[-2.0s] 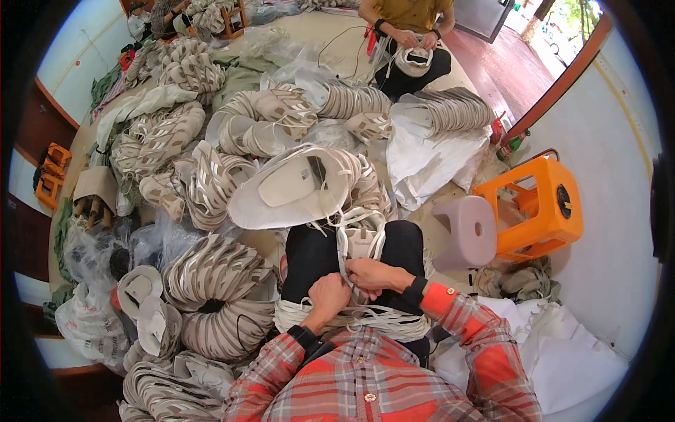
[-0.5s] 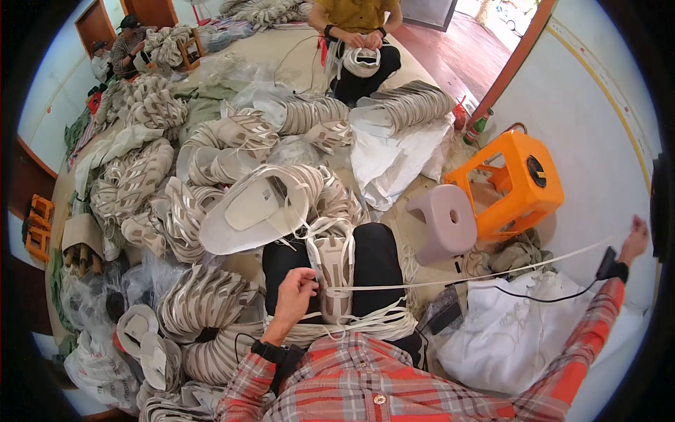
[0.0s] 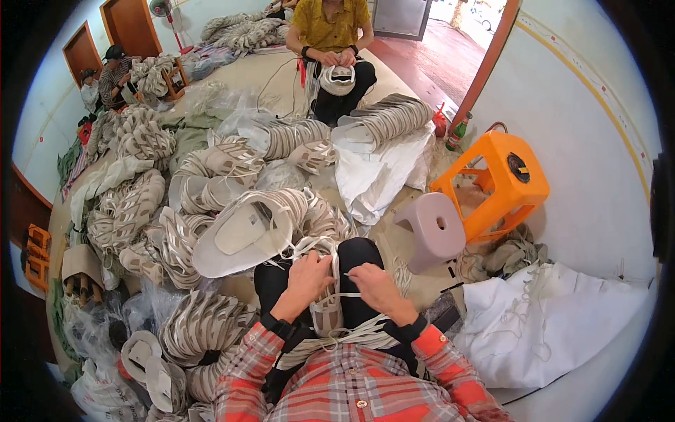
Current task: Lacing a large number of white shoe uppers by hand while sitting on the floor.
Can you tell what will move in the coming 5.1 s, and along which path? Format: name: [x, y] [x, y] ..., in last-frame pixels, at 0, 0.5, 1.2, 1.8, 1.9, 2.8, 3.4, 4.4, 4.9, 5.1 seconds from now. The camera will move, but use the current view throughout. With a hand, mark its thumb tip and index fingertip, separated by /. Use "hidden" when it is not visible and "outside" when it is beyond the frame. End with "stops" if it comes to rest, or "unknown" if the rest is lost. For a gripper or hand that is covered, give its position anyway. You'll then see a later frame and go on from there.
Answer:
flat white shoelace: [346, 294] [291, 304] [333, 299] [307, 289] [309, 289] [177, 315] [292, 312] [308, 302] [324, 279] [320, 283]
left hand: [333, 273]/[325, 264] [231, 296]/[236, 290] [328, 298]/[331, 292] [281, 285]/[280, 282] [282, 289]/[282, 287] unknown
right hand: [356, 279]/[354, 275] [347, 300]/[349, 297] [342, 308]/[343, 300] [343, 310]/[347, 306] [344, 308]/[348, 304] [315, 303]/[318, 301] [314, 327]/[313, 323] [315, 293]/[310, 288] [378, 247]/[381, 241] [399, 220]/[395, 223]

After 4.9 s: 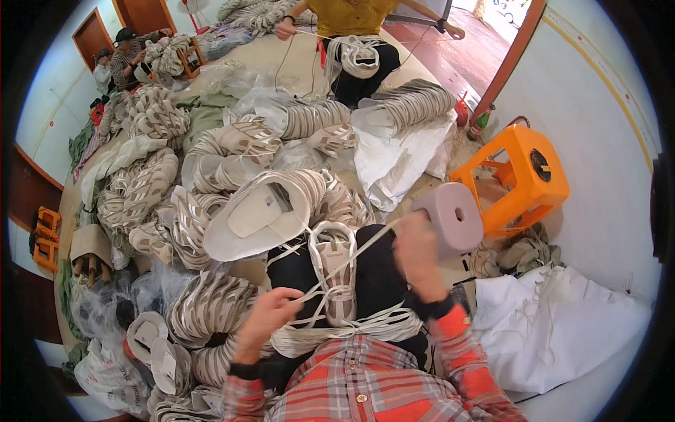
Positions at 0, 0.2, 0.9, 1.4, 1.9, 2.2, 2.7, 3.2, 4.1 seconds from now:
flat white shoelace: [340, 268] [336, 273] [425, 273] [350, 286] [348, 275] [349, 283] [328, 276] [179, 256] [355, 277]
left hand: [287, 299]/[289, 287] [232, 293]/[229, 264] [318, 286]/[318, 276] [341, 280]/[342, 273] [341, 277]/[345, 271] [342, 278]/[342, 275] [277, 261]/[278, 264] unknown
right hand: [396, 237]/[400, 232] [420, 211]/[416, 214] [580, 220]/[577, 217] [365, 285]/[362, 279] [359, 281]/[356, 274] [361, 280]/[358, 271] [362, 313]/[369, 304] [288, 263]/[283, 262] [392, 263]/[390, 256]

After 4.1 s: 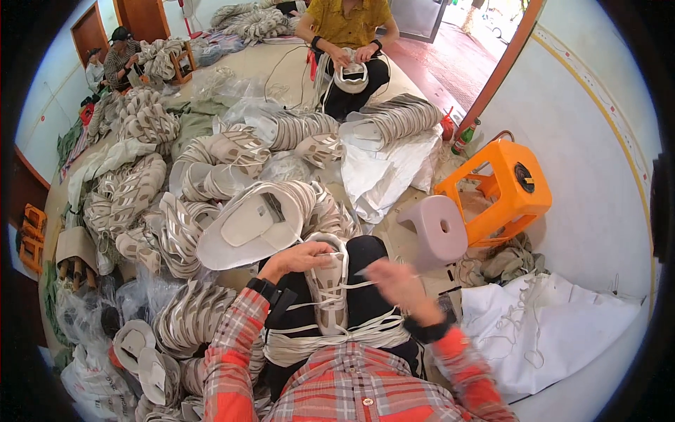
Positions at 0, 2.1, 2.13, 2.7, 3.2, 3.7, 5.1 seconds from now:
flat white shoelace: [351, 286] [345, 292] [345, 292] [325, 288] [273, 285] [279, 291] [238, 310]
left hand: [335, 260]/[335, 258] [330, 295]/[330, 292] [329, 295]/[330, 293] [312, 290]/[315, 286] [196, 288]/[195, 288] [209, 298]/[208, 294] [145, 324]/[144, 323]
right hand: [388, 272]/[386, 265] [362, 293]/[354, 288] [362, 289]/[354, 283] [342, 298]/[341, 294] [335, 282]/[345, 284] [336, 282]/[343, 282] [315, 293]/[320, 295]

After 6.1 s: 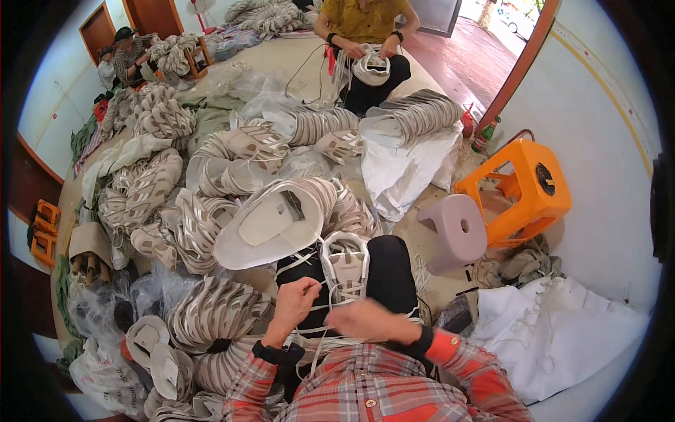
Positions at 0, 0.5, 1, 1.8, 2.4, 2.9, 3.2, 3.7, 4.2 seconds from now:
flat white shoelace: [321, 332] [328, 301] [331, 292] [408, 263] [364, 285] [357, 287] [362, 287] [340, 273] [256, 270]
left hand: [317, 285]/[317, 286] [328, 285]/[324, 287] [328, 289]/[323, 291] [319, 289]/[321, 270] [354, 281]/[355, 273] [353, 277]/[356, 274] [350, 273]/[349, 272] [260, 268]/[263, 271] [122, 251]/[126, 245]
right hand: [334, 329]/[329, 325] [341, 281]/[333, 277] [338, 279]/[339, 279] [527, 227]/[526, 229] [377, 284]/[375, 278] [371, 282]/[368, 273] [371, 280]/[369, 274] [379, 282]/[386, 276] [351, 274]/[350, 270]

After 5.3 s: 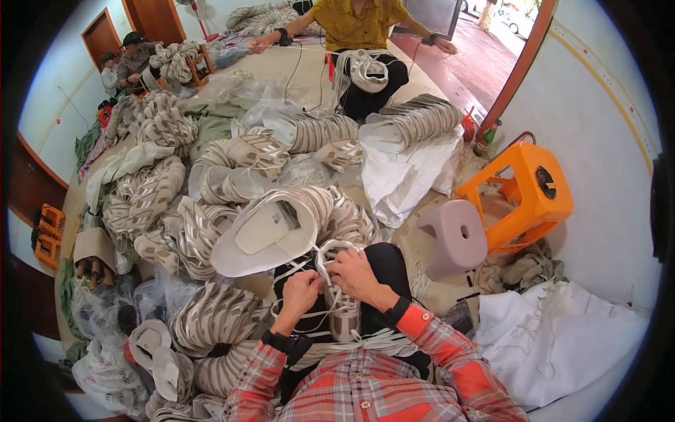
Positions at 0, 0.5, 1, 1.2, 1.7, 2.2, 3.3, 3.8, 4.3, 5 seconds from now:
flat white shoelace: [325, 287] [319, 280] [359, 261] [349, 266] [331, 299] [331, 298] [238, 339] [235, 355] [332, 315] [332, 311]
left hand: [320, 278]/[318, 283] [267, 288]/[278, 289] [312, 284]/[306, 291] [299, 284]/[302, 275] [315, 301]/[314, 301] [315, 293]/[313, 294] [136, 361]/[134, 361] [149, 302]/[152, 298] [327, 309]/[323, 310] [326, 304]/[324, 309]
right hand: [335, 276]/[331, 272] [367, 248]/[367, 245] [426, 231]/[421, 230] [424, 230]/[419, 229] [421, 252]/[417, 246] [346, 302]/[353, 294] [348, 300]/[354, 305] [304, 345]/[306, 343] [341, 319]/[340, 306] [344, 319]/[336, 301]

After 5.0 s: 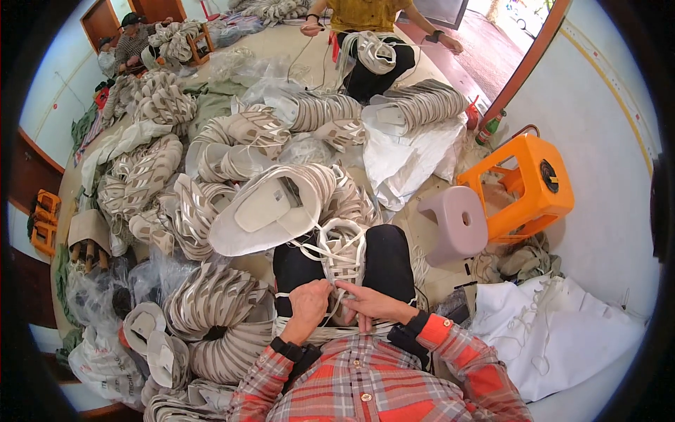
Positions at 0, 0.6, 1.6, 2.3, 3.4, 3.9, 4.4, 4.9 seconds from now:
flat white shoelace: [333, 293] [333, 287] [424, 275] [356, 282] stops
left hand: [328, 286]/[325, 291] [332, 294]/[325, 292] [328, 300]/[327, 303] [344, 286]/[345, 273] [354, 276]/[348, 271] [349, 272]/[352, 277] [343, 278]/[343, 274] [350, 274]/[353, 279]
right hand: [346, 302]/[338, 283] [341, 289]/[343, 283] [582, 232]/[581, 229] [376, 282]/[370, 277] [371, 288]/[369, 281] [365, 302]/[368, 298] [365, 300]/[369, 296] [364, 282]/[370, 281]

